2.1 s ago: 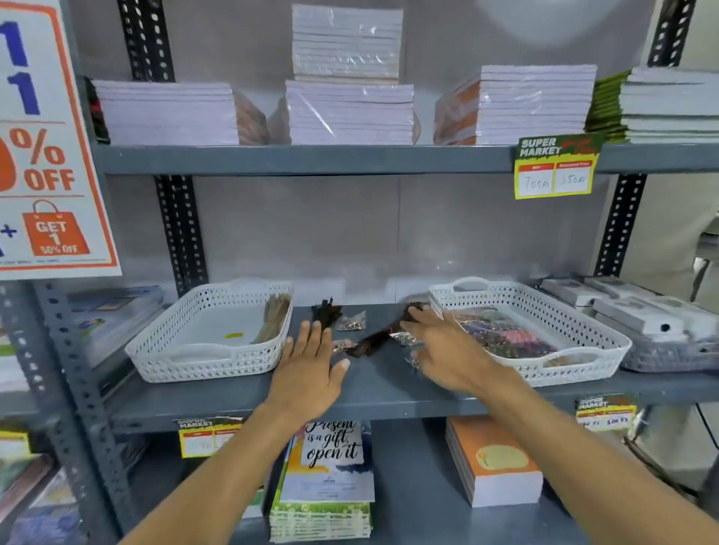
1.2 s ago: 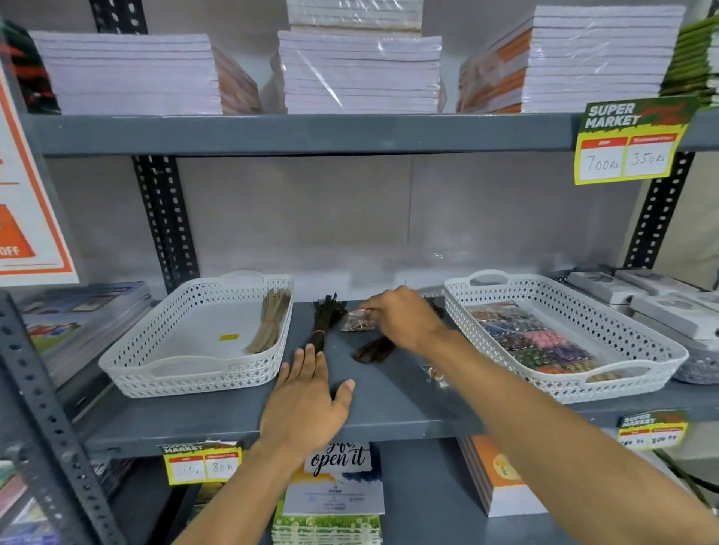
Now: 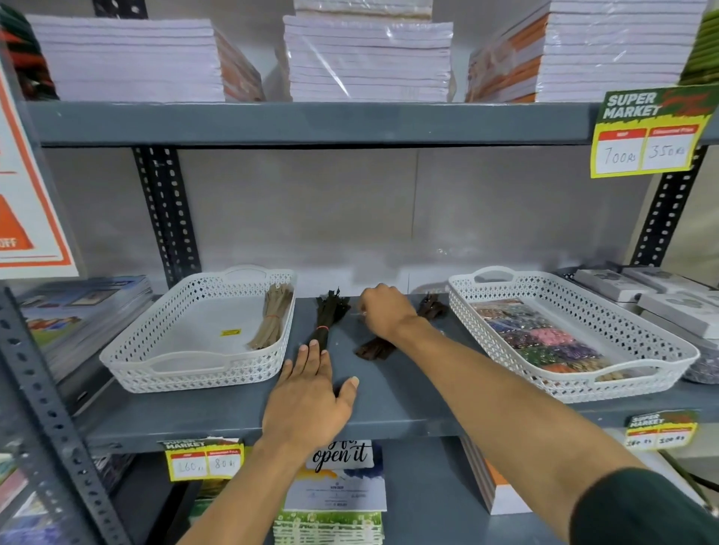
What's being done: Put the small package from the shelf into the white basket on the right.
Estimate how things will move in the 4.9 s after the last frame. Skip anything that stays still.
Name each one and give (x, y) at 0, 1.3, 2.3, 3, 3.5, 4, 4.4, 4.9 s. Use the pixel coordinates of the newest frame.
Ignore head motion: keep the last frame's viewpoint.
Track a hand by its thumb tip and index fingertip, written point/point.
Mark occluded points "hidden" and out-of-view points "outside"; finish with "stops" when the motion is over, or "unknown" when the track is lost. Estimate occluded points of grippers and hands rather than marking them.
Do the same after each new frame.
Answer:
small clear shiny packet: (447, 374) (447, 374) (473, 369) (636, 375) hidden hidden hidden hidden
small clear shiny packet: (438, 353) (438, 353) (438, 353) (438, 353) (433, 355) (521, 311) hidden hidden
small clear shiny packet: (361, 308) (422, 320) stops
bundle of dark brown strips: (395, 333) (338, 326) stops
left hand: (351, 375)/(324, 343) (350, 375)/(319, 342) (410, 367)/(390, 342) stops
right hand: (382, 311)/(372, 309) (322, 337)/(334, 336) (491, 371)/(468, 366) (617, 341)/(602, 352) (456, 357)/(433, 354) (546, 320)/(529, 311) (574, 355)/(542, 361) (434, 360)/(418, 331)

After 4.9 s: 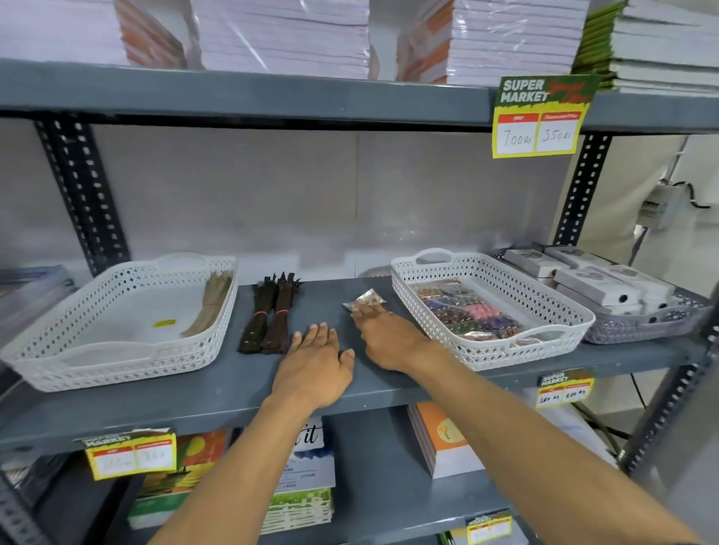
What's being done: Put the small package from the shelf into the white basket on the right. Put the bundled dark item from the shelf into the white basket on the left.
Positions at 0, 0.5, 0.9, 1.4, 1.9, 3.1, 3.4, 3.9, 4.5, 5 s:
small clear shiny packet: (366, 324) (362, 329) (362, 328) (442, 261) (507, 327) hidden hidden hidden hidden hidden
small clear shiny packet: (364, 301) (364, 301) (364, 301) (364, 301) (364, 301) (409, 261) (425, 247) hidden hidden hidden
bundle of dark green strips: (258, 315) (258, 315) (258, 315) (258, 315) (258, 315) (258, 315) (258, 315) (258, 315) (258, 315) (266, 299)
left hand: (348, 348)/(331, 325) (348, 349)/(331, 325) (347, 348)/(331, 325) (348, 346)/(331, 324) (348, 346)/(330, 323) (347, 347)/(332, 324) (349, 347)/(333, 324) (347, 346)/(332, 324) (245, 309)/(258, 306) (269, 311)/(260, 301)
right hand: (373, 339)/(359, 312) (386, 336)/(364, 331) (383, 338)/(362, 330) (478, 274)/(441, 256) (510, 310)/(488, 302) (376, 313)/(343, 286) (461, 280)/(427, 240) (462, 325)/(468, 331) (288, 358)/(302, 327) (287, 357)/(302, 326)

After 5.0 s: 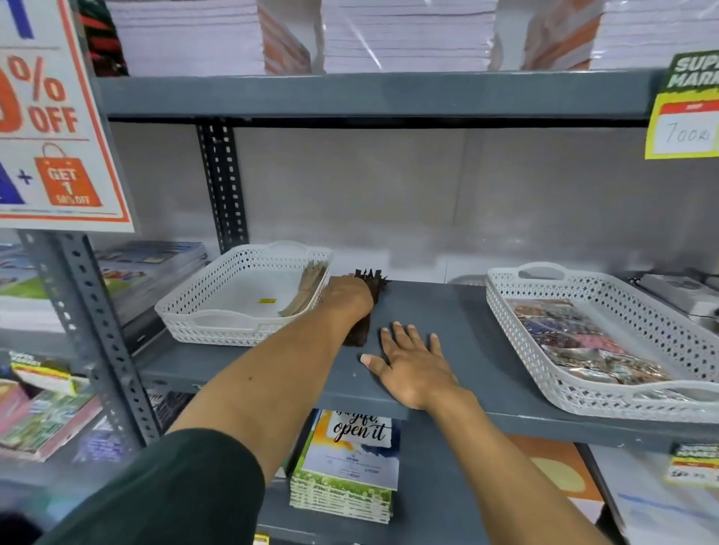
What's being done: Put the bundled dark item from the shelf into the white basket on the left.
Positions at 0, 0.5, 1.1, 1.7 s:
bundle of dark green strips: (354, 292) (311, 247) (293, 266) (276, 284)
bundle of dark brown strips: (364, 311) (364, 311) (364, 311) (355, 277)
left hand: (355, 305)/(348, 294) (305, 240)/(299, 241) (302, 266)/(296, 264) (357, 271)/(344, 269)

